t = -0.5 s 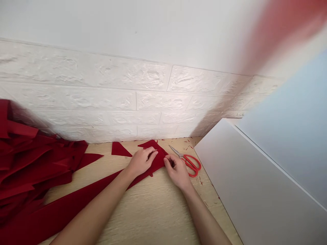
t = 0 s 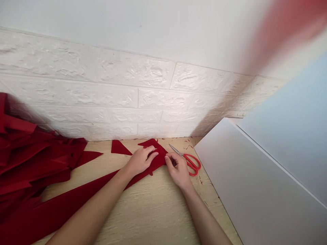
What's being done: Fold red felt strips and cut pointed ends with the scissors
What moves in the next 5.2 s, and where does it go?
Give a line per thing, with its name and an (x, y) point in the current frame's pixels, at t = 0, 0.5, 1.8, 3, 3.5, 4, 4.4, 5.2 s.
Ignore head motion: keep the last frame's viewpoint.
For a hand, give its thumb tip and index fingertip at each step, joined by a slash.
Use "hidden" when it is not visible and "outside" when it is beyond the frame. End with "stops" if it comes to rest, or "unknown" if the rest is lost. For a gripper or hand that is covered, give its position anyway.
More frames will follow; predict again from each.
red-handled scissors: (187, 161) (185, 160) (162, 170) (158, 170) (157, 170) (159, 169) (162, 170) (162, 170)
long red felt strip: (92, 190) (98, 186) (68, 202) (63, 208) (62, 208) (61, 209) (65, 208) (72, 205)
left hand: (158, 151)/(154, 158) (158, 153)/(155, 157) (142, 128)/(136, 138) (147, 133)/(138, 142) (146, 133)/(139, 142) (151, 136)/(142, 145) (153, 139)/(144, 147) (155, 143)/(146, 150)
right hand: (165, 155)/(163, 160) (189, 166)/(189, 164) (148, 180)/(153, 176) (150, 168)/(148, 177) (151, 169)/(149, 182) (151, 166)/(148, 182) (153, 164)/(150, 179) (156, 164)/(153, 181)

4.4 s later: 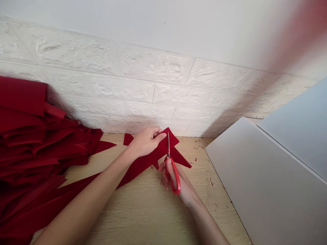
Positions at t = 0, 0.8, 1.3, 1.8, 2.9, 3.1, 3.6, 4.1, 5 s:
red-handled scissors: (172, 166) (172, 167) (176, 164) (175, 165) (173, 166) (174, 166) (175, 166) (177, 164) (185, 161)
long red felt strip: (87, 185) (92, 184) (94, 182) (96, 182) stops
left hand: (166, 134)/(156, 141) (167, 137)/(158, 144) (171, 139)/(168, 143) (169, 136)/(163, 145) (169, 138)/(159, 146) (169, 139)/(160, 146) (171, 141)/(161, 149) (172, 145)/(163, 151) (178, 140)/(173, 149)
right hand: (166, 156)/(161, 172) (168, 157)/(163, 174) (170, 155)/(165, 171) (169, 156)/(164, 171) (166, 158)/(164, 174) (168, 157)/(164, 174) (167, 157)/(165, 177) (169, 156)/(170, 176) (169, 159)/(174, 167)

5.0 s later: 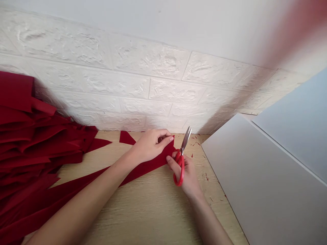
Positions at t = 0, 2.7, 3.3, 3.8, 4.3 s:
red-handled scissors: (181, 157) (188, 149) (187, 149) (187, 149) (189, 152)
long red felt strip: (91, 181) (102, 187) hidden hidden outside
left hand: (174, 136)/(170, 145) (82, 173)/(90, 156) unknown
right hand: (165, 155)/(170, 163) (187, 151)/(191, 149) (187, 151)/(191, 149) (187, 151)/(190, 149) (176, 151)/(181, 143)

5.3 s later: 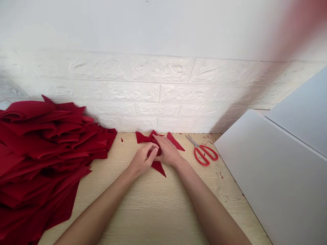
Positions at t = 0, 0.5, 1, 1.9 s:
bunch of red felt scraps: (155, 146) (163, 146) (163, 140) (164, 139)
left hand: (157, 147)/(160, 148) (168, 151)/(164, 138) (159, 134)/(160, 142) (165, 140)/(167, 142)
right hand: (151, 155)/(152, 137) (159, 144)/(156, 144) (160, 144)/(155, 137) (162, 139)/(159, 139)

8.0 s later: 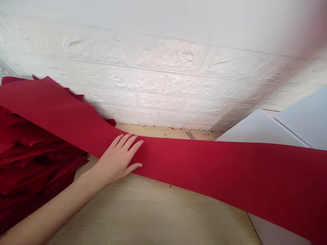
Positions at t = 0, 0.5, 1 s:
long red felt strip: (174, 162) (229, 179) (153, 160)
left hand: (143, 164)/(144, 144) (212, 188)/(200, 162) (182, 219)/(181, 199)

